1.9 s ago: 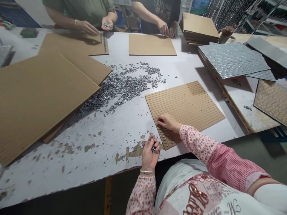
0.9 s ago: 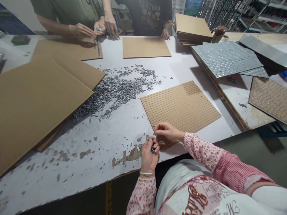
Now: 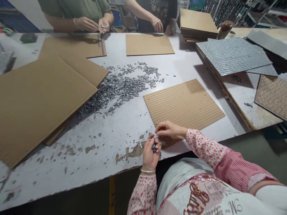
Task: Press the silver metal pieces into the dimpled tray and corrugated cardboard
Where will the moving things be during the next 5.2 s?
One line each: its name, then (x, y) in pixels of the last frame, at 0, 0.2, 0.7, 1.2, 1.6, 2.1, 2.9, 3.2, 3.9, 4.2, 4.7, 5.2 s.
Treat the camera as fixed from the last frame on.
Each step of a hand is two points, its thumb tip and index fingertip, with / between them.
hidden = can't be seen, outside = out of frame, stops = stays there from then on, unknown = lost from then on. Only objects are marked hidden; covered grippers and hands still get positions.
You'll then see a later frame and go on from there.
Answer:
handful of small silver metal pieces: (154, 148) (154, 148) (151, 146) (152, 146) (152, 146) (151, 144) (154, 145) (153, 146) (151, 145) (150, 145) (153, 145) (149, 144)
left hand: (154, 139)/(154, 136) (154, 139)/(154, 136) (151, 138)/(152, 135) (151, 138)/(151, 137) (150, 136)/(151, 136) (150, 137)/(151, 134) (152, 137)/(151, 134) (152, 136)/(151, 135) (151, 137)/(151, 135) (149, 136)/(150, 136) (152, 136)/(151, 134) (147, 136)/(149, 135)
right hand: (157, 133)/(156, 133) (155, 139)/(155, 138) (157, 119)/(156, 119) (156, 121)/(157, 121) (153, 130)/(154, 130) (159, 119)/(158, 121) (156, 129)/(157, 129) (152, 138)/(151, 136) (154, 118)/(155, 119) (155, 119)/(156, 119) (152, 136)/(151, 134) (159, 116)/(159, 116)

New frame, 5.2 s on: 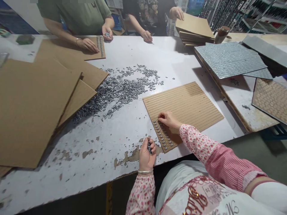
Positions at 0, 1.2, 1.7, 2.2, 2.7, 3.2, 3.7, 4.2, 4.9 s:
handful of small silver metal pieces: (149, 148) (168, 153) (173, 162) (173, 161) (175, 162) (173, 160) (173, 160) (173, 161) (171, 159)
left hand: (147, 139)/(149, 138) (174, 149)/(172, 146) (172, 154)/(172, 152) (173, 151)/(172, 145) (176, 153)/(174, 149) (176, 152)/(173, 150) (174, 150)/(173, 148) (174, 150)/(173, 147) (172, 149)/(171, 148)
right hand: (159, 119)/(158, 119) (175, 145)/(176, 145) (177, 141)/(179, 140) (173, 152)/(172, 150) (178, 137)/(178, 138) (176, 141)/(177, 140) (176, 135)/(174, 135) (173, 136)/(173, 136) (174, 133)/(173, 133)

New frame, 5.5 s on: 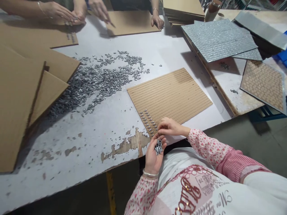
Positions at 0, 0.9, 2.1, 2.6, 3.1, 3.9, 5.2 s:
handful of small silver metal pieces: (158, 147) (159, 147) (159, 146) (163, 150) (163, 151) (157, 149) (155, 144)
left hand: (158, 139)/(158, 134) (158, 139)/(158, 136) (157, 138)/(159, 134) (162, 140)/(164, 137) (163, 141)/(166, 141) (157, 138)/(156, 137) (152, 138)/(152, 134)
right hand: (158, 132)/(158, 131) (159, 121)/(162, 122) (160, 141)/(159, 140) unknown

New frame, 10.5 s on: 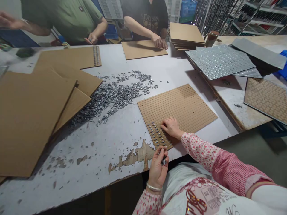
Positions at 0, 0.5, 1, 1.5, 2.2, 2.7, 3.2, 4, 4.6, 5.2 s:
handful of small silver metal pieces: (164, 161) (160, 156) (159, 156) (158, 156) (159, 154) (158, 153) (155, 152) (150, 156) (145, 160) (164, 161)
left hand: (164, 150)/(162, 148) (158, 144)/(157, 144) (158, 146)/(158, 143) (158, 144)/(157, 143) (157, 145)/(158, 143) (156, 143)/(157, 142) (153, 143)/(154, 140) (143, 132)/(142, 130) (146, 149)/(147, 150) (163, 150)/(164, 153)
right hand: (161, 126)/(163, 127) (160, 143)/(161, 143) (160, 124)/(162, 125) (159, 138)/(159, 138) (158, 122)/(161, 123) (158, 134)/(159, 134) (158, 121)/(159, 123) (161, 118)/(161, 119) (172, 135)/(172, 136) (169, 149)/(169, 149)

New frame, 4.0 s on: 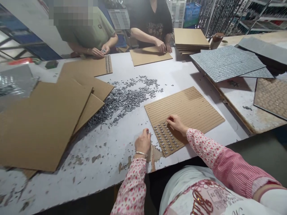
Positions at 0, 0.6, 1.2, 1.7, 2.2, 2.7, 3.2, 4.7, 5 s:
handful of small silver metal pieces: (156, 157) (152, 160) (170, 163) (172, 164) (180, 171) (178, 168) (178, 163) stops
left hand: (150, 133)/(148, 132) (153, 149)/(153, 150) (169, 152)/(170, 154) (175, 154)/(175, 152) (182, 159)/(182, 156) (180, 156)/(179, 154) (177, 152)/(179, 150) (179, 154)/(179, 152) (179, 155)/(179, 151)
right hand: (166, 120)/(167, 121) (177, 137)/(178, 138) (175, 151)/(175, 151) (184, 141)/(184, 141) (183, 143)/(183, 144) (182, 142)/(183, 142) (181, 142)/(183, 143) (178, 137)/(178, 137) (180, 138)/(181, 138)

